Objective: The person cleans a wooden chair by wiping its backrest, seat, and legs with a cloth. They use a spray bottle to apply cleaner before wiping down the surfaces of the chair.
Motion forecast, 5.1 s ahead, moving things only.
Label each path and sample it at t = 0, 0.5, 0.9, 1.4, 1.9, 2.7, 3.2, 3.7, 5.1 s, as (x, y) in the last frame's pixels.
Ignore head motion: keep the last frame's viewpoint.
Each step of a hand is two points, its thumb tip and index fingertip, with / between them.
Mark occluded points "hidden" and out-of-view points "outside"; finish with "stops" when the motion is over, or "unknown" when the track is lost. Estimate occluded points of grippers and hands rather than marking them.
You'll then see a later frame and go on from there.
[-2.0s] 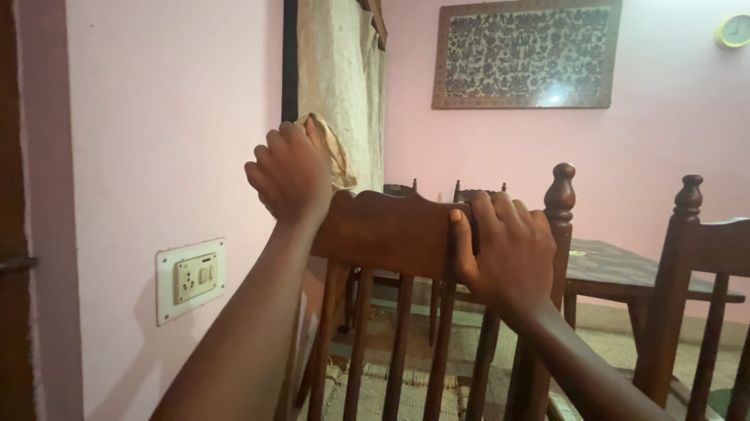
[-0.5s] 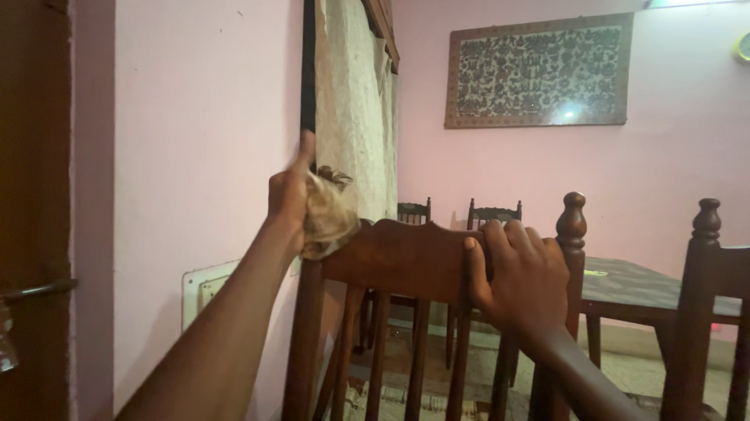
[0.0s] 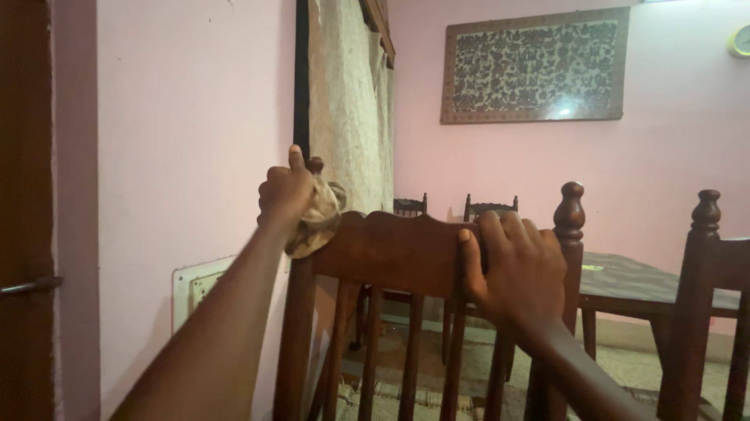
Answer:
beige cleaning cloth: (316, 218) (329, 219) (322, 226) (322, 232) (324, 242) (344, 276) (299, 260) (336, 268) (324, 265)
left hand: (295, 150)/(303, 187) (295, 160)/(311, 200) (294, 162)/(303, 204) (285, 170)/(296, 209) (294, 178)/(295, 211) (318, 218)/(300, 231) (278, 207)/(284, 232) (304, 209)/(306, 242) (285, 209)/(295, 244)

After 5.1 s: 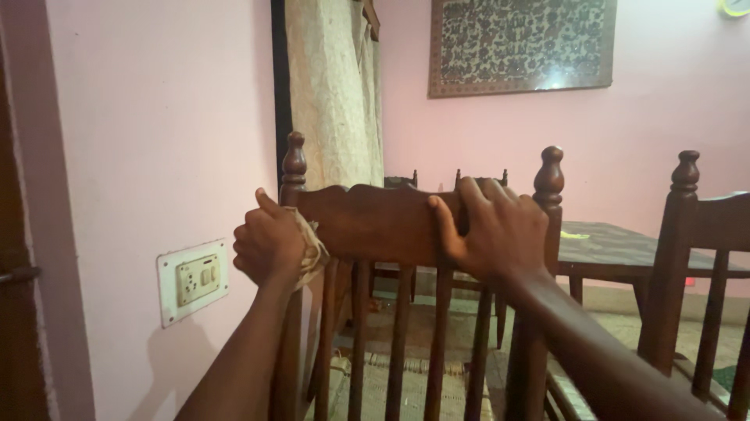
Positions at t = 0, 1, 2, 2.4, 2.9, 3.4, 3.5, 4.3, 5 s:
beige cleaning cloth: (306, 246) (304, 250) (296, 310) (299, 371) (297, 409) (302, 312) (306, 283) (296, 420) (310, 296)
left hand: (261, 192)/(276, 226) (263, 188)/(267, 218) (252, 254)/(279, 290) (259, 316)/(274, 340) (262, 358)/(270, 382) (255, 261)/(281, 291) (257, 232)/(282, 265) (264, 381)/(260, 410) (277, 260)/(271, 275)

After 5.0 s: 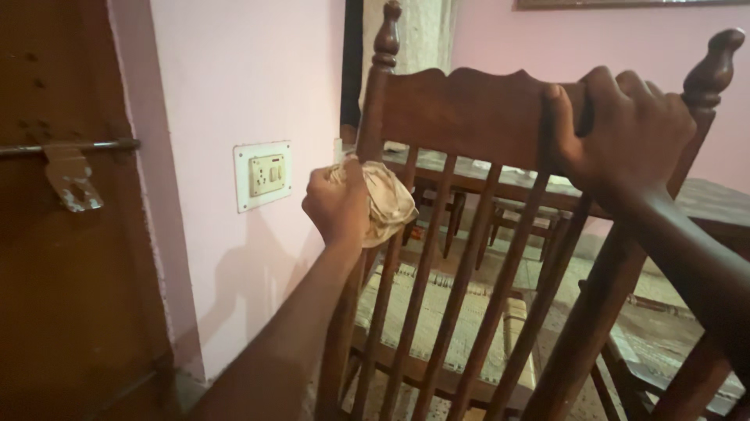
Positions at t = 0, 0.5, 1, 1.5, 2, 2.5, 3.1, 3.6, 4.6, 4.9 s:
beige cleaning cloth: (380, 201) (360, 255) (355, 283) (385, 166) (369, 206) (357, 261) (384, 170) (352, 275) (375, 221) (357, 269)
left hand: (353, 157)/(342, 174) (328, 226)/(338, 243) (314, 249)/(332, 267) (342, 125)/(346, 156) (335, 169)/(334, 192) (325, 231)/(323, 251) (340, 125)/(340, 155) (319, 244)/(325, 268) (343, 178)/(337, 203) (327, 235)/(324, 252)
right hand: (555, 99)/(597, 117) (560, 100)/(597, 110) (556, 91)/(597, 109) (560, 90)/(595, 108) (546, 95)/(582, 111) (543, 102)/(578, 111) (543, 106)/(579, 112) (546, 98)/(582, 114) (552, 99)/(590, 113) (558, 94)/(595, 109)

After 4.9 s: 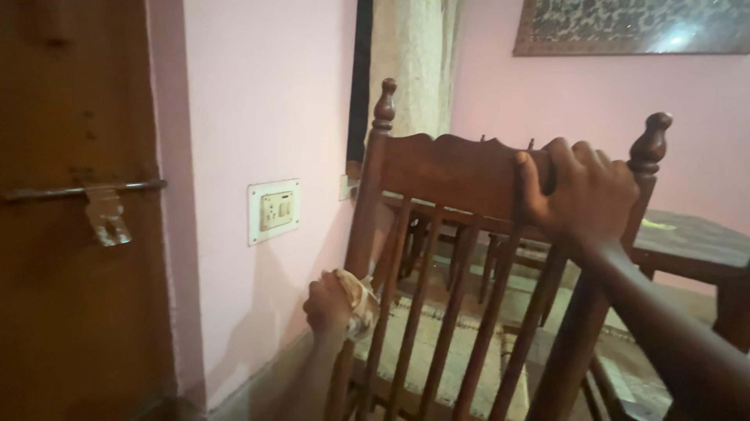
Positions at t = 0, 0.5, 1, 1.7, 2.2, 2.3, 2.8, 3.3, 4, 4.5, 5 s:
beige cleaning cloth: (357, 303) (390, 194) (357, 295) (386, 204) (346, 352) (345, 356) (378, 242) (353, 322) (369, 270) (365, 271) (345, 373)
left hand: (330, 270)/(328, 287) (353, 147)/(348, 173) (334, 264)/(333, 280) (349, 160)/(346, 181) (319, 317)/(316, 325) (318, 321)/(316, 332) (345, 205)/(349, 225) (331, 269)/(328, 279) (340, 235)/(345, 247) (337, 233)/(339, 244) (317, 336)/(319, 348)

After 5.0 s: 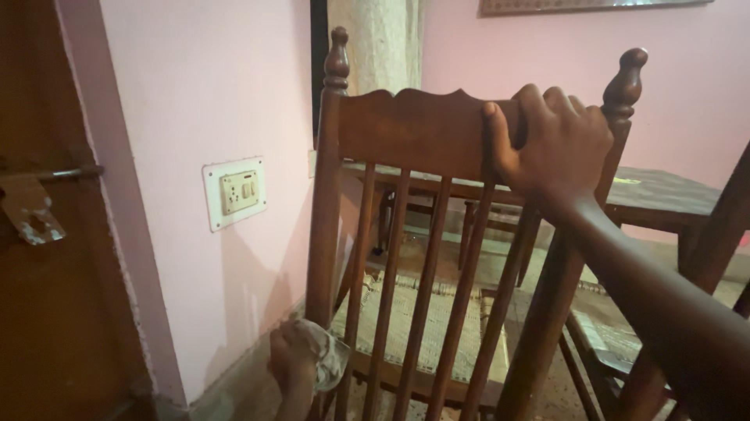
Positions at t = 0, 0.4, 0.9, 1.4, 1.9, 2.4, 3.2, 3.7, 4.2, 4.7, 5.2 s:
beige cleaning cloth: (320, 353) (331, 225) (337, 229) (511, 119) (500, 126) (535, 104) (577, 231) (595, 176) (567, 284) (617, 180) (570, 296)
left hand: (287, 319)/(292, 331) (290, 181)/(309, 205) (315, 200)/(302, 205) (486, 52)/(478, 78) (499, 120)/(502, 65) (549, 46)/(478, 41) (535, 163)/(490, 83) (538, 159)/(496, 80) (555, 151)/(511, 63) (547, 183)/(500, 68) (516, 188)/(514, 63)
right hand: (492, 108)/(527, 121) (493, 107)/(529, 120) (494, 108)/(530, 121) (505, 125)/(529, 84) (507, 151)/(506, 94) (536, 103)/(530, 96) (572, 237)/(619, 204) (607, 153)/(635, 150) (534, 273)/(606, 269) (632, 146)/(650, 150) (555, 286)/(609, 275)

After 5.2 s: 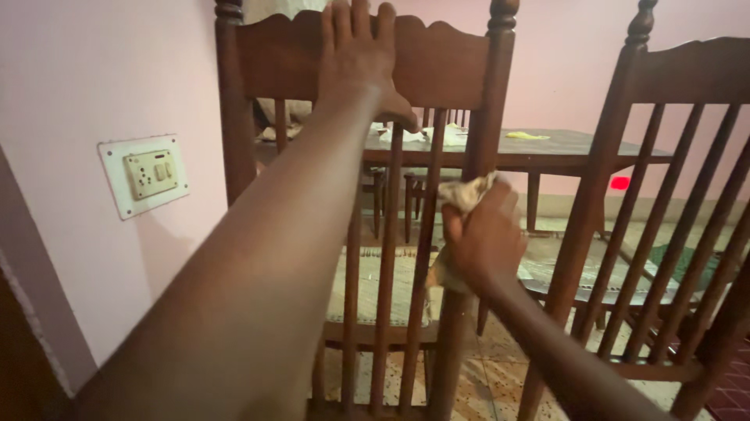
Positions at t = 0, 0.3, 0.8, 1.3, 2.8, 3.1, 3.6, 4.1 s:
beige cleaning cloth: (464, 216) (466, 259) (483, 94) (488, 105) (529, 73) (476, 46) (459, 52) (467, 36)
left hand: (406, 126)/(383, 2) (408, 119)/outside (402, 118)/(377, 1) (392, 142)/(350, 66) (362, 193)/(364, 218) stops
right hand: (451, 210)/(492, 193) (459, 239)/(482, 235) (477, 74)/(510, 66) (482, 94)/(515, 70) (516, 25)/(573, 14) (466, 72)/(469, 17) (452, 70)/(414, 24) (460, 36)/outside

